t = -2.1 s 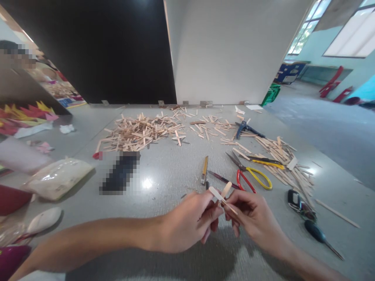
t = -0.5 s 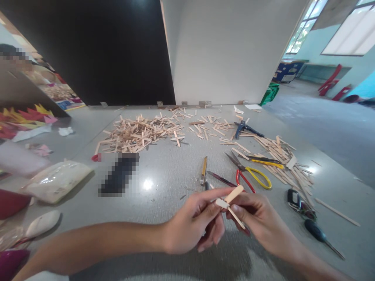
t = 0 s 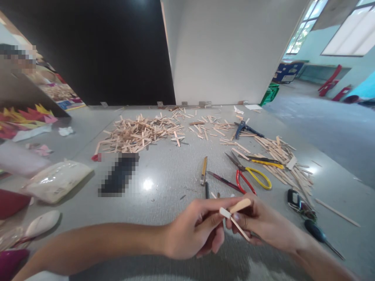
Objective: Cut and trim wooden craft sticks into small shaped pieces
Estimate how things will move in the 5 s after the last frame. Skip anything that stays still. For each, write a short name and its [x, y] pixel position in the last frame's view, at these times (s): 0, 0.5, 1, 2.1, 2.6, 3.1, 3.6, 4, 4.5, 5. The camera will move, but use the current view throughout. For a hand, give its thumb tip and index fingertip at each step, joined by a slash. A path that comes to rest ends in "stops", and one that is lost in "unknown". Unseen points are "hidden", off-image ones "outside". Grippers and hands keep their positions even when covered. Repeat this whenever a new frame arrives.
crossed wooden stick assembly: [231, 215] [227, 204] [228, 204] [221, 197] [221, 194] [221, 194] [223, 193] [224, 191] [210, 175] [203, 167]
left hand: [233, 207]/[245, 200] [227, 203]/[242, 190] [227, 202]/[244, 191] [207, 208]/[218, 206] [214, 200]/[214, 214] [211, 201]/[216, 210] [217, 198]/[217, 214] [220, 197]/[216, 213] [208, 175]/[207, 184] [197, 165]/[200, 169]
right hand: [230, 217]/[229, 232] [224, 202]/[223, 211] [227, 203]/[219, 213] [220, 199]/[221, 217] [222, 195]/[220, 210] [219, 196]/[223, 212] [221, 192]/[224, 210] [221, 190]/[217, 211] [230, 189]/[223, 173] [227, 190]/[219, 176]

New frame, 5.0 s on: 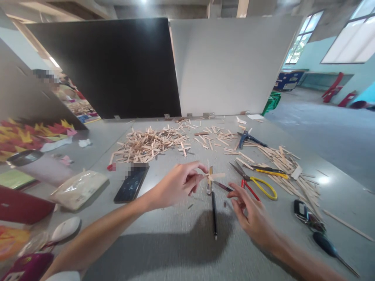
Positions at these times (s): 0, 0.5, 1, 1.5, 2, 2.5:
crossed wooden stick assembly: [210, 177] [224, 205] [226, 206] [230, 197] [229, 198] [188, 152]
left hand: [205, 176]/[208, 178] [220, 203]/[219, 207] [225, 200]/[218, 206] [226, 201]/[224, 204] [222, 201]/[222, 211] [183, 157]/[185, 162]
right hand: [233, 199]/[225, 185] [223, 220]/[221, 192] [225, 220]/[224, 198] [231, 203]/[226, 208] [229, 209]/[227, 217] [227, 204]/[229, 217]

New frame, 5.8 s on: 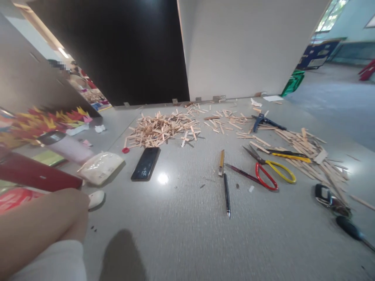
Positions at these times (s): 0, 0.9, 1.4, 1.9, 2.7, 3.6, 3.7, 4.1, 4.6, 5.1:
flat wooden craft stick: [260, 148] [260, 148] [257, 145] [229, 154] [216, 176] [212, 175] [211, 173] [211, 171] [211, 171] [213, 175]

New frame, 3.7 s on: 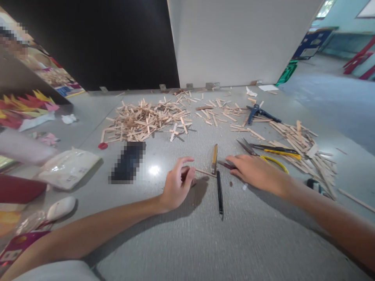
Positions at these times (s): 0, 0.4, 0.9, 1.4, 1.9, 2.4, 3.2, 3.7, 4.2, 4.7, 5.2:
flat wooden craft stick: [203, 173] [203, 172] [203, 172] [205, 173] [199, 170] [189, 152] [174, 132] [171, 133] [169, 132] [172, 131] [173, 134]
flat wooden craft stick: hidden hidden hidden hidden hidden [215, 117] [211, 218] [209, 142] [207, 139] [206, 136] [214, 152]
yellow utility knife: [214, 158] [214, 158] [214, 158] [215, 158] [242, 151] stops
slim maroon craft knife: [227, 165] [227, 165] [227, 165] [237, 170] [246, 173] [246, 177] stops
left hand: [195, 167]/[194, 162] [190, 192]/[195, 177] [229, 212]/[234, 205] [196, 169]/[198, 173] [190, 166]/[191, 172] [181, 153]/[182, 158] [165, 138]/[166, 142] [163, 137]/[163, 140] [160, 136]/[162, 138] [162, 137]/[164, 140] [165, 138]/[167, 141]
right hand: [232, 170]/[229, 168] [208, 190]/[203, 198] [211, 178]/[187, 198] [228, 165]/[212, 164] [246, 148]/[239, 153] [210, 123]/[212, 118] [221, 211]/[222, 220] [208, 151]/[208, 145] [181, 206]/[178, 219] [205, 144]/[206, 140] [215, 159]/[216, 156]

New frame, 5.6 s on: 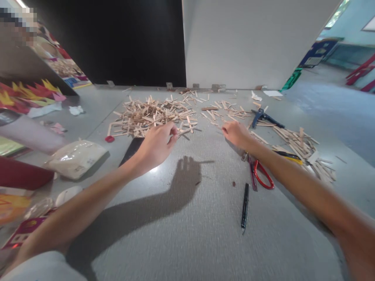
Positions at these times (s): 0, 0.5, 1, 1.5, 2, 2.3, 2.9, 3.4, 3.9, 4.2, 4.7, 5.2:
flat wooden craft stick: [183, 132] [176, 121] [188, 134] [190, 131] [194, 120] [195, 120] [198, 122] [198, 127] [197, 124] [196, 122] [209, 150] [213, 184]
flat wooden craft stick: [221, 129] [218, 138] [200, 165] [210, 151] [203, 155] [219, 133] [219, 174] [210, 171] [201, 169] [217, 124] [219, 129] [219, 129]
black pen: [245, 208] [245, 208] [245, 208] [245, 208] [245, 208] [245, 208] [245, 208] [245, 208] [245, 208] [245, 208] [245, 208] [247, 200]
left hand: [175, 135]/[175, 137] [186, 127]/[184, 136] [194, 136]/[198, 138] [198, 128]/[193, 136] [192, 132]/[192, 144] [190, 131]/[189, 143] [196, 131]/[196, 143] [192, 135]/[193, 137] [192, 132]/[193, 134] [190, 130]/[191, 133] [200, 152]/[199, 157] [205, 179]/[209, 181]
right hand: [216, 137]/[217, 133] [213, 154]/[213, 147] [211, 172]/[202, 174] [219, 155]/[212, 158] [204, 159]/[203, 159] [216, 142]/[217, 135] [229, 176]/[229, 183] [211, 172]/[210, 179] [203, 175]/[203, 173] [214, 131]/[215, 126] [241, 142]/[226, 133] [248, 203]/[239, 207]

